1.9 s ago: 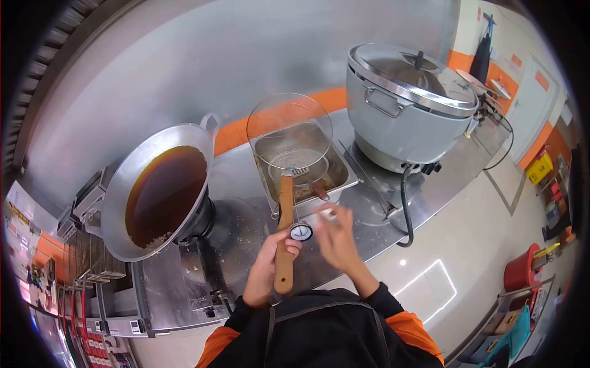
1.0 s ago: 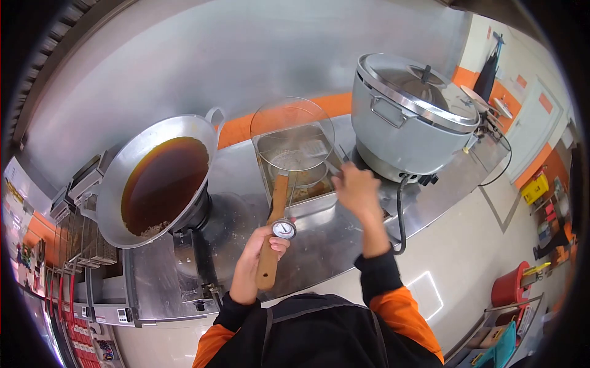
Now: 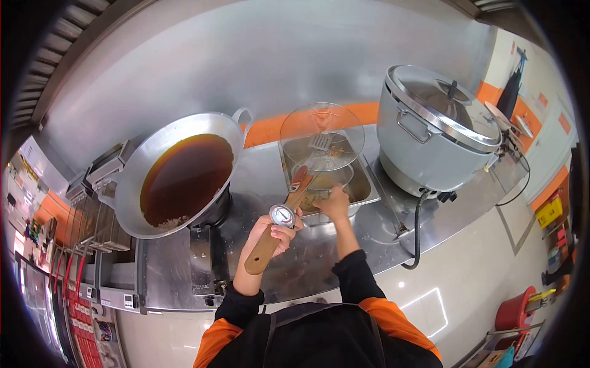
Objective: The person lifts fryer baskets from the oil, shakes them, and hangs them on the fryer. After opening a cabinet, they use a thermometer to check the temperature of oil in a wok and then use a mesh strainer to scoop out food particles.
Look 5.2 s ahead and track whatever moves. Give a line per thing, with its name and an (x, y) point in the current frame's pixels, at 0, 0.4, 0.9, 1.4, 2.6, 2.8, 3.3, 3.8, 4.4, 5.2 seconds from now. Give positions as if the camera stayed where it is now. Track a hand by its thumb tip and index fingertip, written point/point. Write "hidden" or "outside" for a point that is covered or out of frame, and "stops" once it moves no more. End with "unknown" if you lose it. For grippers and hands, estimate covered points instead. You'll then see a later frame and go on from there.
wire skimmer with wooden handle: (301, 189) (295, 192) (299, 204) (306, 208) (297, 208) (302, 206) (300, 207) (302, 211) stops
dial probe thermometer: (282, 215) (274, 213) (273, 232) (274, 243) (289, 234) (301, 229) (327, 225) (343, 242) (343, 242) (313, 228)
fine mesh strainer: (324, 177) (337, 172) (367, 176) (381, 173) (392, 181) (385, 181) (377, 187) (376, 184) (368, 176) (365, 172)
slotted spatula with reddish handle: (311, 158) (304, 160) (307, 174) (315, 180) (306, 174) (312, 170) (312, 171) (315, 173) (316, 179) (314, 181)
left hand: (276, 217)/(298, 212) (271, 215)/(293, 211) (271, 231)/(294, 226) (273, 242)/(296, 239) (285, 233)/(311, 232) (292, 225)/(317, 228) (277, 223)/(304, 217) (280, 226)/(308, 224) (288, 243)/(312, 238) (319, 232)/(315, 225)
right hand: (316, 202)/(334, 185) (349, 212)/(357, 192) (399, 208)/(400, 178) (411, 209)/(411, 181) (427, 225)/(428, 196) (425, 228)/(425, 198) (417, 230)/(417, 200) (416, 227)/(418, 200) (412, 214)/(413, 189) (410, 209)/(411, 183)

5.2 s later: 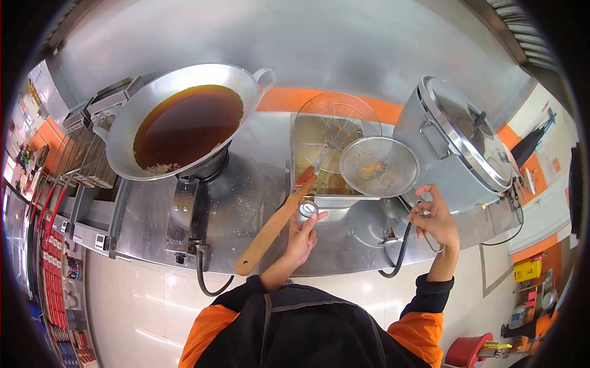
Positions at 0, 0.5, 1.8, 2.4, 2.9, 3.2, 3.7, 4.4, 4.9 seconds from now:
fine mesh strainer: (379, 167) (352, 120) (179, 98) (137, 132) (132, 136) (149, 123) (188, 112) (302, 77) (346, 158)
left hand: (312, 215)/(309, 207) (308, 254)/(308, 247) (133, 273)/(136, 272) (137, 281)/(140, 280) (138, 280)/(142, 279) (140, 279)/(143, 277) (148, 270)/(152, 269) (162, 265)/(167, 266) (277, 190)/(284, 195)
right hand: (413, 219)/(420, 194) (396, 183)/(410, 156) (205, 104)/(211, 104) (165, 130)/(178, 140) (166, 131)/(181, 143) (185, 121)/(200, 136) (230, 117)/(244, 133) (363, 128)/(360, 150) (363, 226)/(367, 225)

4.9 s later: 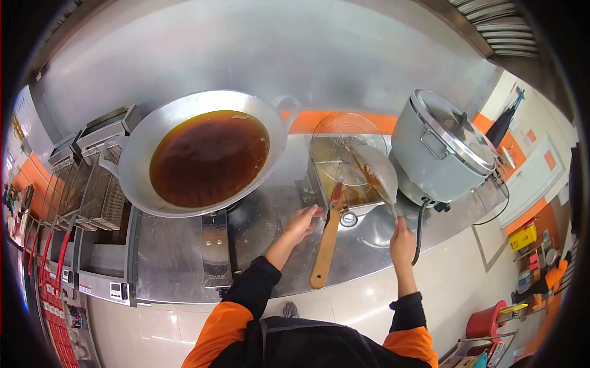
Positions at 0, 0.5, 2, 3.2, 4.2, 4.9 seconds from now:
wire skimmer with wooden handle: (335, 206) (335, 206) (335, 206) (291, 205) (294, 207) (293, 210)
fine mesh strainer: (373, 171) (365, 179) (339, 183) (360, 163) (217, 124) (163, 170)
rectangular steel pan: (348, 179) (342, 182) (308, 188) stops
left hand: (316, 208)/(322, 211) (306, 200)/(304, 198) (226, 288)/(230, 285) (285, 272)/(287, 276) (284, 273)/(283, 281) (279, 274)/(279, 281)
right hand: (398, 223)/(399, 222) (380, 232)/(380, 231) (368, 237)/(369, 235) (376, 207)/(366, 206) (254, 127)/(248, 118) (207, 165)/(205, 170)

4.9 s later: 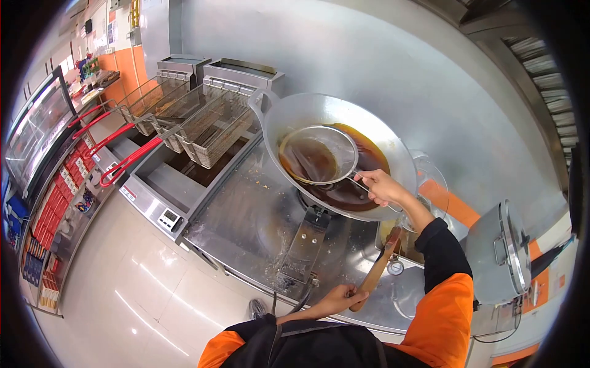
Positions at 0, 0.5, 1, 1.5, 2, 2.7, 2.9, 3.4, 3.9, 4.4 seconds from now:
fine mesh strainer: (319, 155) (338, 151) (411, 172) (449, 229) (426, 246) (429, 244) (438, 240) (455, 234) (418, 140) (374, 156)
right hand: (365, 178)/(357, 179) (388, 181)/(378, 180) (446, 212)/(438, 206) (459, 288)/(464, 270) (441, 298)/(443, 284) (440, 298)/(444, 283) (441, 295)/(446, 282) (455, 276)/(451, 270) (447, 185)/(448, 168) (413, 177)/(406, 168)

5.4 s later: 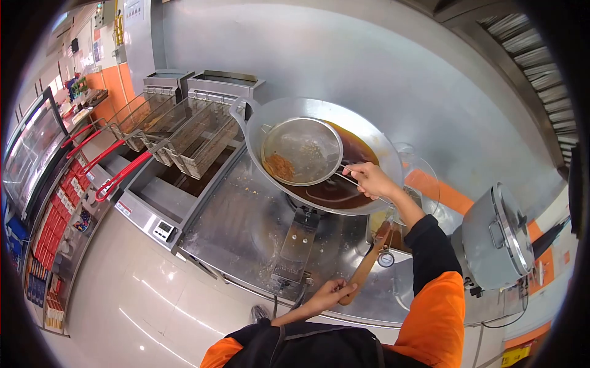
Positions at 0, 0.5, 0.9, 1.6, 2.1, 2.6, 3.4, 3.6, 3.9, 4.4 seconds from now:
fine mesh strainer: (302, 152) (396, 160) (447, 206) (420, 238) (419, 238) (431, 229) (443, 153) (396, 130) (350, 133) (305, 142)
right hand: (354, 172)/(347, 174) (436, 197)/(430, 192) (472, 260)/(472, 245) (443, 287)/(443, 272) (443, 287)/(443, 272) (441, 280)/(444, 269) (460, 204)/(458, 195) (421, 167)/(423, 158) (374, 156)/(375, 152) (341, 165)/(336, 163)

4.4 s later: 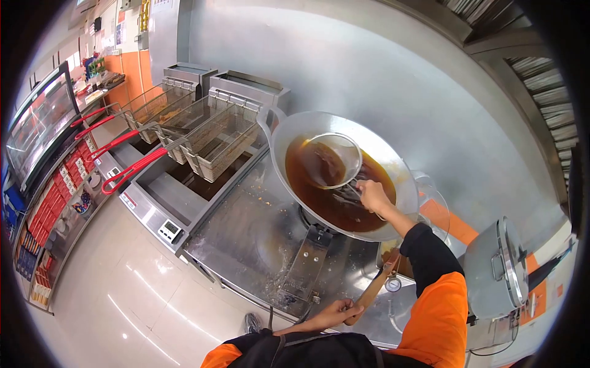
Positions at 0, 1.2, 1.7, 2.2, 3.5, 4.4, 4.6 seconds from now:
fine mesh strainer: (330, 161) (407, 175) (461, 233) (426, 270) (428, 264) (443, 262) (462, 245)
right hand: (363, 188)/(358, 186) (437, 212)/(433, 210) (478, 289)/(480, 274) (448, 316)/(450, 302) (447, 312)/(449, 297) (441, 303)/(440, 299) (460, 287)/(456, 283)

